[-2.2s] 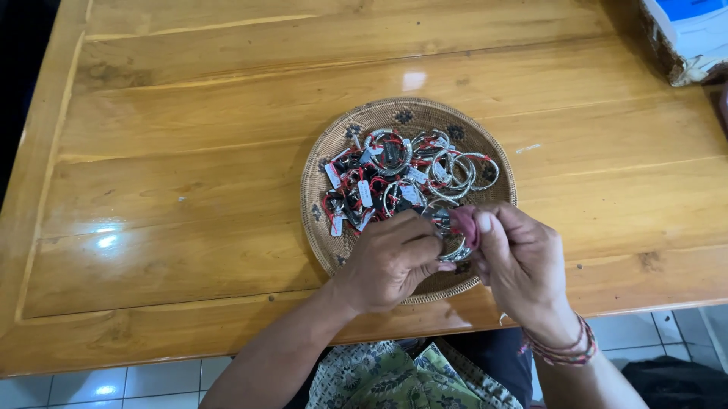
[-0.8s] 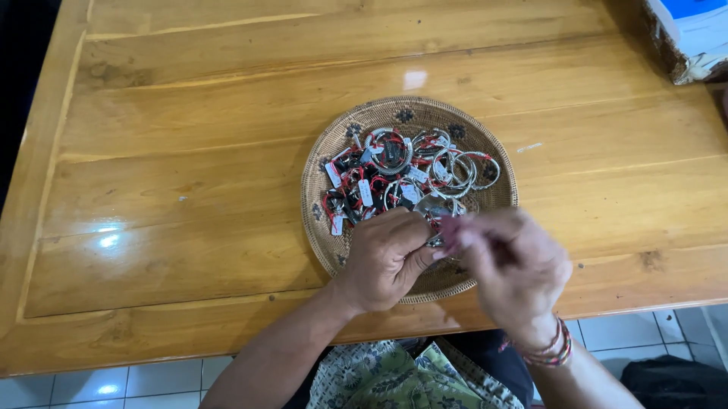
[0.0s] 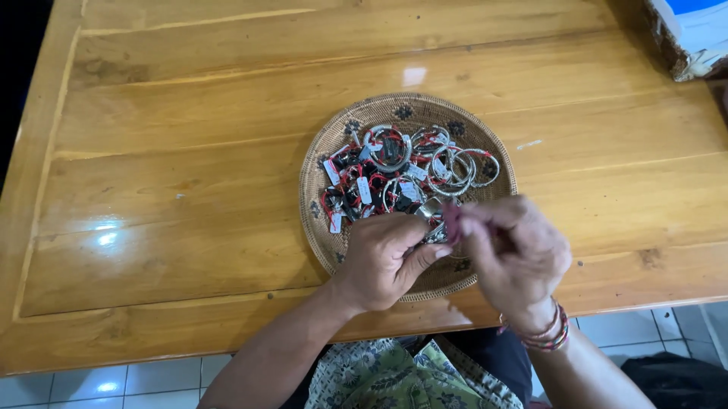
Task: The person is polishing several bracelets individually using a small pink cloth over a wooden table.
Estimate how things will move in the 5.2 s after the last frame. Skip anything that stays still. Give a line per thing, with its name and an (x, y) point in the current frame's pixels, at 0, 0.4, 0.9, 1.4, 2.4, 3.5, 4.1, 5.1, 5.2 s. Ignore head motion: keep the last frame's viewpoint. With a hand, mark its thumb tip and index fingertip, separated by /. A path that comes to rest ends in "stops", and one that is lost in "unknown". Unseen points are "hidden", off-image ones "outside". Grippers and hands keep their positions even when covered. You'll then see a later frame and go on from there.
small pink polishing cloth: (452, 220) (439, 221) (442, 220) (442, 209) (452, 204) (436, 232) (440, 212) (433, 229) (444, 214)
wide engraved silver cuff bracelet: (436, 224) (432, 232) (433, 224) (432, 224) (439, 221) (429, 219) (434, 221) (437, 202) (433, 212)
left hand: (441, 239)/(422, 255) (436, 237)/(426, 250) (435, 235)/(424, 249) (445, 243)/(430, 249) (438, 240)/(435, 257) (424, 237)/(449, 228) (429, 247)/(454, 234) (430, 239)/(454, 229) (430, 241)/(455, 225)
right hand: (464, 224)/(465, 218) (452, 222)/(451, 215) (456, 219)/(452, 211) (457, 209)/(452, 200) (463, 196)/(458, 190) (444, 225)/(444, 210) (451, 220)/(449, 205) (435, 233)/(434, 226) (448, 208)/(456, 210)

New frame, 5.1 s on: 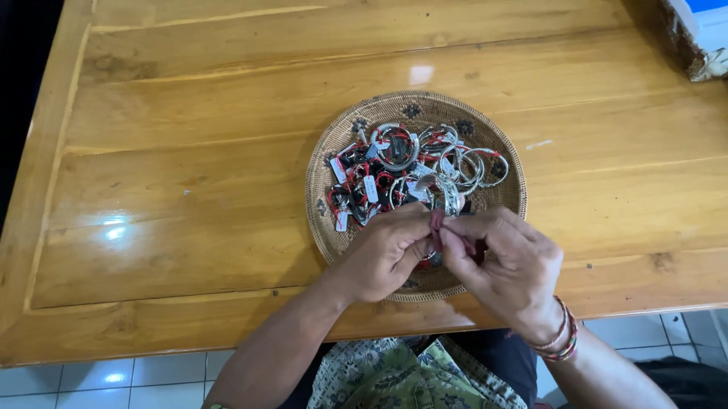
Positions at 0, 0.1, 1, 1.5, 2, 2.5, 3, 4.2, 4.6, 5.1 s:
small pink polishing cloth: (440, 228) (452, 213) (443, 234) (454, 206) (457, 216) (442, 224) (457, 229) (442, 248) (475, 247) (436, 260)
wide engraved silver cuff bracelet: (445, 201) (440, 210) (452, 204) (437, 222) (429, 224) (421, 235) (424, 232) (415, 240) (421, 241) (418, 259)
left hand: (437, 238)/(461, 229) (437, 240)/(462, 225) (443, 249)/(456, 247) (427, 240)/(450, 231) (435, 244)/(435, 248) (436, 246)/(431, 252) (421, 245)/(424, 252) (413, 239)/(420, 245) (395, 223)/(401, 238) (410, 239)/(400, 255)
right hand: (442, 232)/(441, 225) (455, 207)/(464, 209) (454, 239)/(463, 232) (456, 211)/(472, 214) (465, 210)/(462, 204) (449, 220)/(450, 213) (456, 214)/(448, 213) (449, 241)/(445, 240) (490, 244)/(489, 242) (447, 257)/(435, 253)

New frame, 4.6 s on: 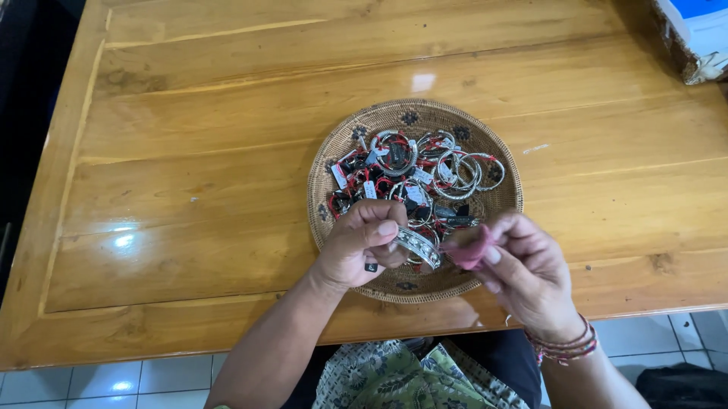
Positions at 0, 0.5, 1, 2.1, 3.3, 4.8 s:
small pink polishing cloth: (470, 250) (432, 263) (434, 267) (432, 227) (427, 255) (446, 260)
wide engraved silver cuff bracelet: (419, 245) (415, 262) (414, 259) (420, 231) (416, 225) (434, 239)
left hand: (393, 228)/(399, 242) (406, 243)/(397, 258) (407, 233)/(418, 243) (424, 199)/(428, 216) (413, 185)/(420, 205) (431, 213)/(429, 244)
right hand: (485, 247)/(483, 245) (442, 259)/(432, 257) (439, 264)/(425, 275) (438, 228)/(425, 235) (429, 261)/(432, 240) (445, 260)/(437, 278)

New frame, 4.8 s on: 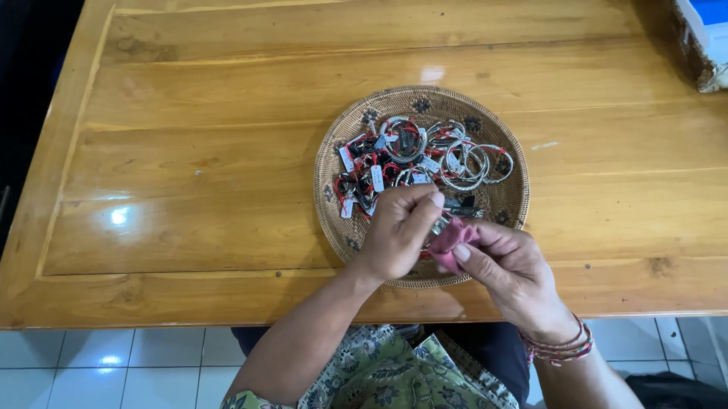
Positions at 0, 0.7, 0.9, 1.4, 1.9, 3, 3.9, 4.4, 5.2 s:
small pink polishing cloth: (452, 243) (469, 248) (477, 264) (464, 255) (466, 253) (471, 258) (465, 255) (455, 249) (460, 244)
wide engraved silver cuff bracelet: (439, 225) (446, 228) (433, 224) (442, 232) hidden (449, 240) (447, 216) (447, 214) (443, 231)
left hand: (438, 198)/(433, 229) (439, 198)/(433, 232) (423, 185)/(414, 219) (444, 201)/(437, 227) (463, 226)/(441, 254) (442, 236)/(438, 198) (453, 229)/(425, 204) (447, 232)/(450, 230) (442, 230)/(444, 236)
right hand: (451, 243)/(441, 260) (476, 240)/(475, 223) (479, 260)/(481, 255) (458, 258)/(450, 264) (458, 256)/(448, 266) (465, 264)/(451, 271) (464, 260)/(447, 242) (456, 254)/(464, 225) (457, 250)/(447, 247)

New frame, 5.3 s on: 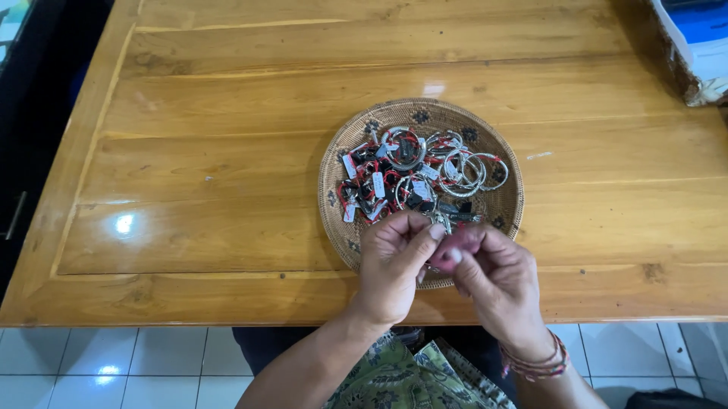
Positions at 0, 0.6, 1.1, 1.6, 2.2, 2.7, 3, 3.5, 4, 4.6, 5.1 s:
small pink polishing cloth: (456, 247) (468, 231) (454, 249) (428, 289) (438, 273) (447, 252) (465, 242) (482, 250) (489, 256) (459, 245) (457, 233)
wide engraved silver cuff bracelet: (440, 233) (446, 255) (444, 272) (443, 250) (441, 243) (440, 241) (439, 263) (452, 264) (452, 263) (424, 240) (428, 243)
left hand: (441, 230)/(439, 244) (445, 235)/(446, 244) (438, 234)/(446, 246) (432, 232)/(442, 240) (434, 233)/(438, 241) (429, 237)/(438, 237) (435, 240)/(444, 243) (437, 247)/(434, 245) (442, 257)/(445, 244) (447, 263)/(445, 261) (451, 268)/(448, 266)
right hand: (450, 253)/(446, 255) (467, 229)/(451, 237) (455, 256)/(462, 248) (437, 300)/(426, 281) (450, 282)/(445, 262) (456, 254)/(452, 239) (464, 243)/(454, 232) (489, 253)/(476, 241) (496, 260)/(480, 248) (457, 254)/(461, 242) (467, 237)/(462, 220)

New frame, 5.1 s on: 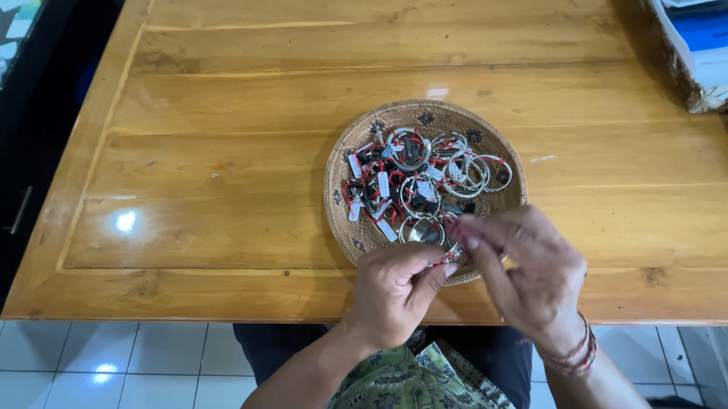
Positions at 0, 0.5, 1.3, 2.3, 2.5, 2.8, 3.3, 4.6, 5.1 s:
small pink polishing cloth: (460, 232) (462, 235) (443, 249) (456, 267) (461, 246) (462, 249) (458, 255) (468, 164) (458, 148)
wide engraved silver cuff bracelet: (431, 241) (429, 236) (423, 236) (428, 236) (428, 232) (428, 231) (428, 230) (443, 178) (431, 155)
left hand: (454, 266)/(451, 264) (449, 259)/(425, 242) (441, 251)/(420, 230) (453, 269)/(458, 262) (446, 262)/(444, 255) (446, 262)/(443, 256) (443, 265)/(441, 263) (442, 177)/(447, 180) (425, 177)/(434, 175)
right hand: (469, 236)/(465, 219) (468, 236)/(464, 218) (453, 254)/(444, 236) (464, 259)/(451, 258) (468, 243)/(460, 230) (467, 244)/(465, 229) (463, 258)/(458, 242) (454, 163)/(462, 152) (448, 143)/(444, 139)

